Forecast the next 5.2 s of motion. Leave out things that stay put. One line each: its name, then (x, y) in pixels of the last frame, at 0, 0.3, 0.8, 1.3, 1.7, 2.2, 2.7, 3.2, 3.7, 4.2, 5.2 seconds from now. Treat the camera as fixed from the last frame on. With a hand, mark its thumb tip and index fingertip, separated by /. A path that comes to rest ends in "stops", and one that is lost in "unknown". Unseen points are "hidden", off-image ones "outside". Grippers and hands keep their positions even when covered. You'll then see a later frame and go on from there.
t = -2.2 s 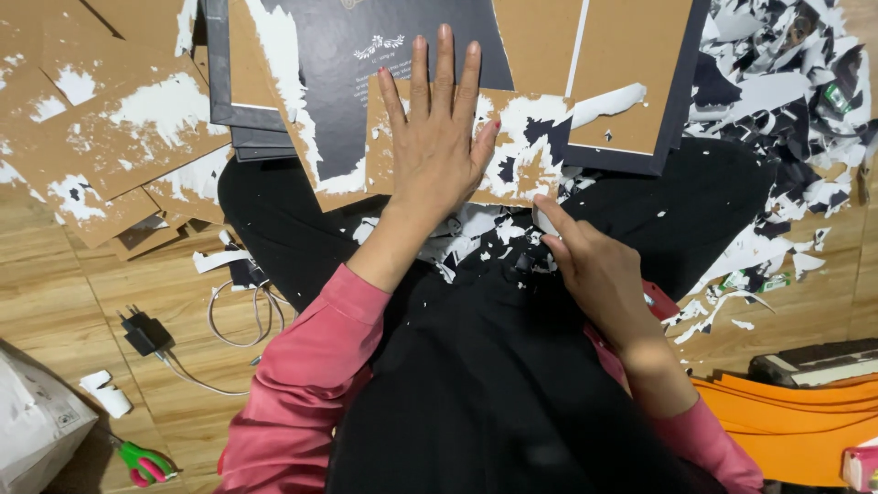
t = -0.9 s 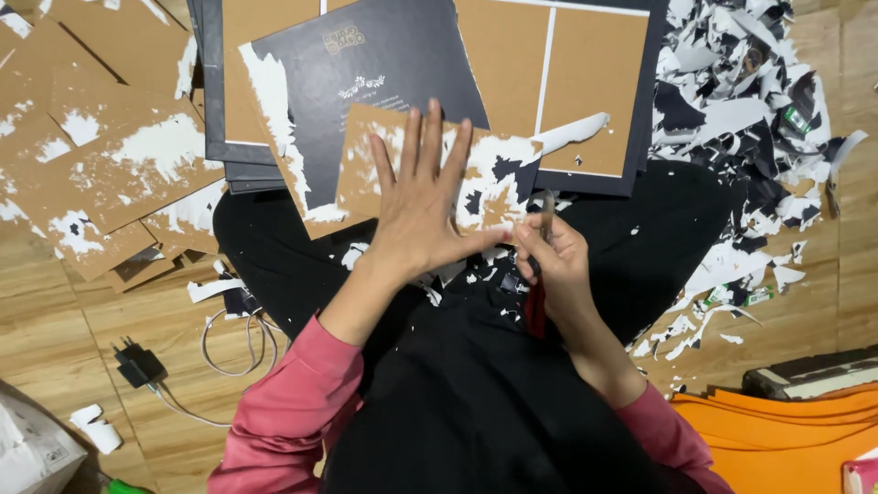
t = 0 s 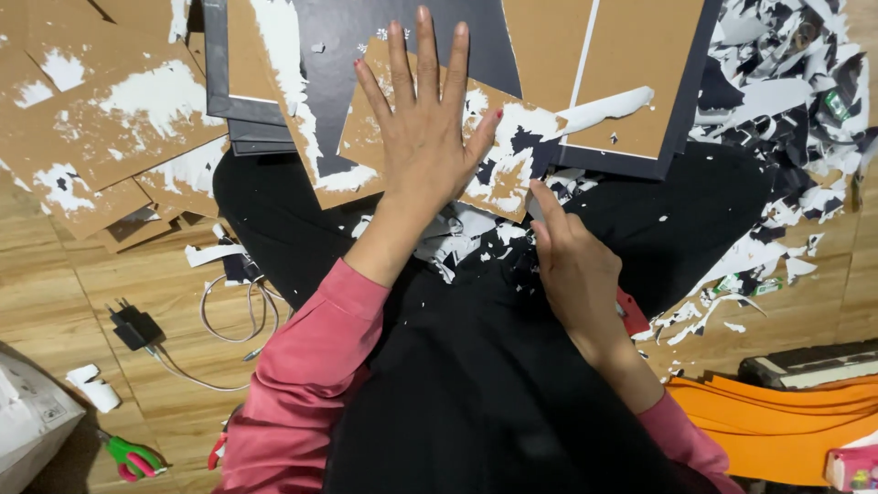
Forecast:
red utility knife: (587, 268) (596, 245) (593, 253) (608, 255) (609, 250) (610, 248) (608, 247) (603, 252) (601, 251) (600, 254) (602, 276)
left hand: (504, 105)/(461, 27) (504, 104)/(461, 25) (504, 104)/(463, 27) (507, 106)/(467, 28) (506, 114)/(476, 32) (510, 119)/(482, 36) (510, 125)/(485, 39) (511, 126)/(487, 40) (512, 125)/(487, 39) (512, 126)/(487, 39) (513, 116)/(472, 34)
right hand: (538, 223)/(536, 183) (567, 201)/(560, 165) (545, 215)/(534, 184) (556, 228)/(546, 186) (544, 225)/(531, 188) (554, 228)/(544, 189) (555, 216)/(538, 190) (541, 233)/(521, 206) (551, 223)/(535, 200) (540, 229)/(523, 201) (558, 246)/(555, 199)

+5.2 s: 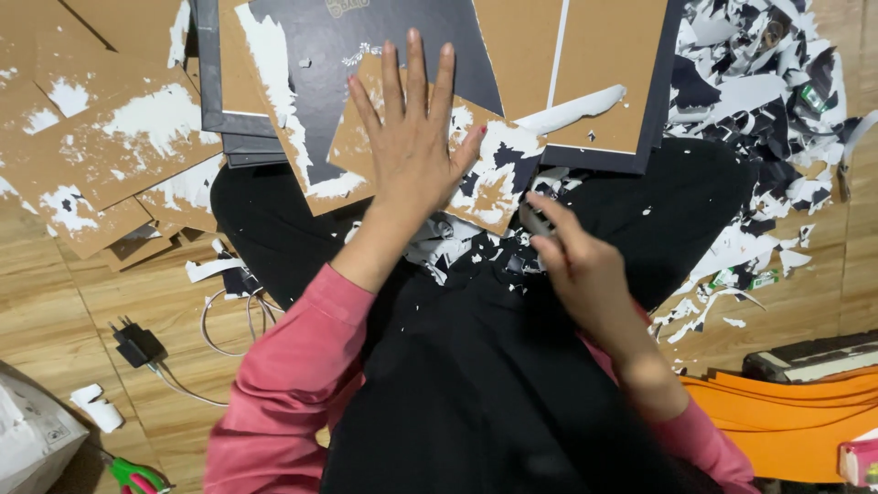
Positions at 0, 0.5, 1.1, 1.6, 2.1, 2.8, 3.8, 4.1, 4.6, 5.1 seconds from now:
red utility knife: (583, 268) (576, 265) (575, 256) (583, 256) (577, 257) (579, 266) (573, 266) (588, 264) (581, 254) (605, 236)
dark grey printed board with torn edges: (369, 81) (369, 81) (369, 81) (369, 81) (369, 81) (369, 81) (386, 63) (395, 59) stops
left hand: (489, 120)/(444, 46) (484, 113)/(428, 55) (485, 112)/(430, 52) (484, 114)/(431, 53) (484, 117)/(431, 54) (486, 122)/(441, 55) (491, 126)/(455, 52) (494, 133)/(470, 53) stops
right hand: (539, 241)/(534, 197) (536, 225)/(538, 188) (547, 213)/(539, 183) (543, 220)/(539, 181) (550, 214)/(539, 184) (537, 222)/(533, 192) (536, 222)/(526, 196) (537, 240)/(526, 209) (519, 236)/(506, 204) (586, 200)/(575, 168)

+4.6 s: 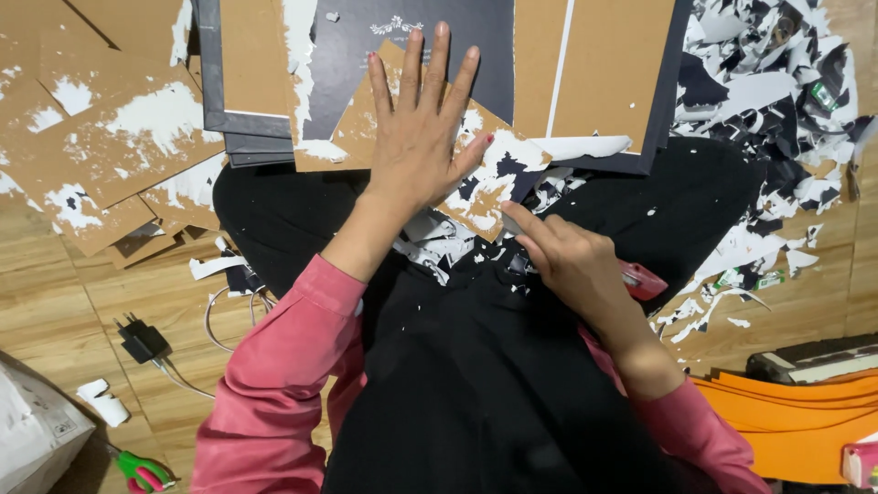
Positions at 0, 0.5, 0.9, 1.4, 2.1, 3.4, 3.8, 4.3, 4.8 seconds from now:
red utility knife: (584, 254) (609, 236) (589, 266) (587, 238) (562, 231) (604, 212) (587, 249) (592, 247) (582, 246)
left hand: (495, 132)/(476, 48) (493, 131)/(475, 48) (493, 133)/(476, 50) (473, 130)/(488, 66) stops
right hand: (521, 235)/(509, 203) (590, 200)/(579, 167) (531, 249)/(531, 201) (491, 221)/(477, 190) (510, 214)/(469, 206) (562, 177)/(543, 144) (522, 228)/(514, 186) (528, 224)/(521, 178) (522, 217)/(510, 184)

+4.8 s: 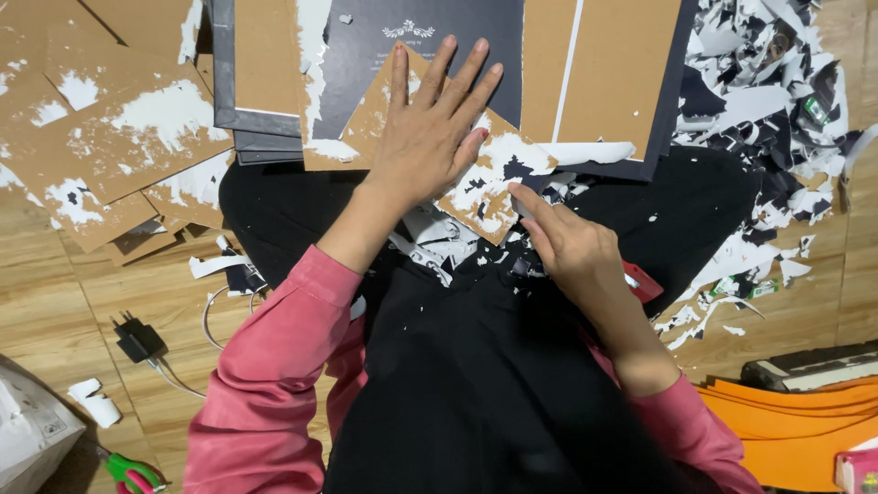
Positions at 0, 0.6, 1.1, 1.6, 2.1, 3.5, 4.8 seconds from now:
small brown cardboard piece with torn white paper: (449, 144) (450, 143) (458, 145) (454, 151) (456, 156) (524, 229) (471, 180)
red utility knife: (587, 248) (588, 243) (585, 245) (581, 226) (550, 242) (655, 389) (630, 227)
left hand: (488, 129)/(501, 67) (487, 129)/(502, 67) (500, 129)/(504, 59) (568, 338)/(588, 312) (475, 236)/(493, 155) (469, 249)/(460, 239) (458, 178)/(470, 172)
right hand: (528, 219)/(518, 186) (530, 220)/(522, 182) (559, 184)/(558, 179) (552, 175)/(552, 177) (516, 207)/(538, 181) (651, 347)/(681, 341) (601, 202)/(606, 183)

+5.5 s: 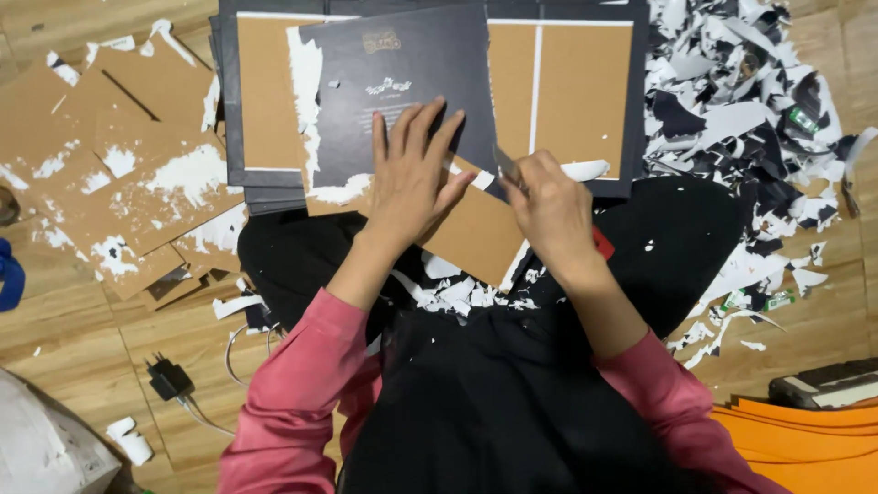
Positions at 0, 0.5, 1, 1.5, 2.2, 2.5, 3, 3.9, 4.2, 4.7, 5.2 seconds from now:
small brown cardboard piece with torn white paper: (460, 213) (457, 211) (459, 172) (452, 164) (444, 163) (444, 162) (443, 163) (446, 163) (446, 162) (449, 160) (453, 170)
red utility knife: (560, 209) (588, 228) (563, 265) (564, 269) (577, 263) (576, 265) (577, 263) (594, 258) (592, 249) (609, 243) (606, 240)
left hand: (476, 170)/(459, 114) (477, 162)/(466, 98) (470, 106)/(426, 36) (471, 114)/(439, 57) (469, 116)/(440, 59) (470, 116)/(439, 57) (469, 119)/(440, 59) (471, 119)/(441, 60) (471, 121)/(442, 60) (474, 124)/(449, 62) (478, 136)/(458, 70)
right hand: (504, 179)/(521, 183) (551, 206)/(554, 209) (540, 222)/(542, 225) (562, 221)/(555, 203) (532, 231)/(521, 197) (529, 235)/(520, 200) (527, 228)/(521, 196) (536, 230)/(532, 185) (527, 227)/(521, 190) (564, 218)/(563, 172) (584, 199)/(579, 168)

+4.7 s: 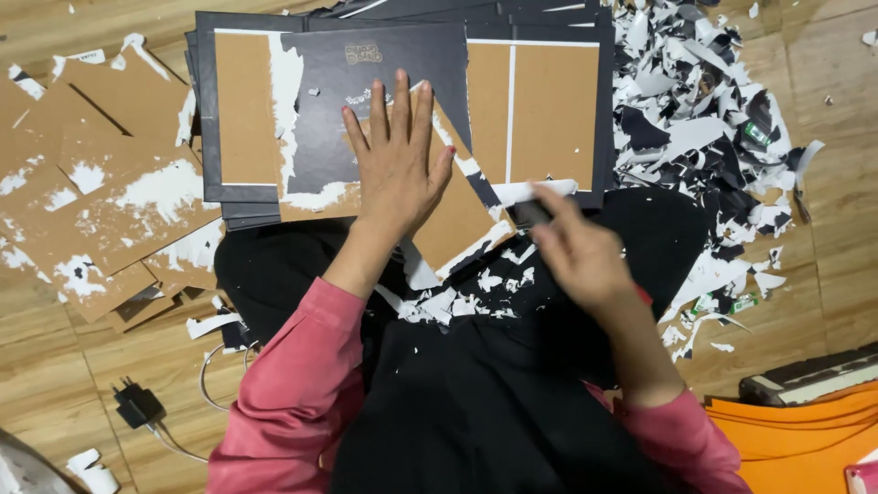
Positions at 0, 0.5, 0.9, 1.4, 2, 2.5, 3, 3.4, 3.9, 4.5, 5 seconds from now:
small brown cardboard piece with torn white paper: (428, 178) (432, 188) (431, 187) (434, 187) (431, 190) (449, 160) (449, 160) (449, 160) (449, 160) (428, 230) (434, 211)
red utility knife: (583, 257) (580, 253) (538, 281) (592, 258) (546, 284) (519, 266) (509, 272) (520, 274) (537, 276) (550, 254) (573, 281)
left hand: (451, 143)/(426, 84) (456, 155)/(434, 93) (455, 153)/(435, 92) (466, 162)/(448, 96) (464, 169)/(455, 101) (504, 313)/(495, 263) (567, 391)/(551, 345) (557, 395)/(498, 334) (461, 196)/(461, 168) (462, 211)/(470, 174) (461, 199)/(463, 147)
right hand: (540, 233)/(538, 189) (558, 214)/(552, 185) (504, 251)/(497, 216) (579, 217)/(569, 191) (504, 255)/(488, 230) (509, 251)/(499, 218) (507, 249)/(493, 219) (518, 246)/(503, 214) (524, 239)/(523, 206) (509, 233)/(520, 209) (531, 235)/(545, 201)

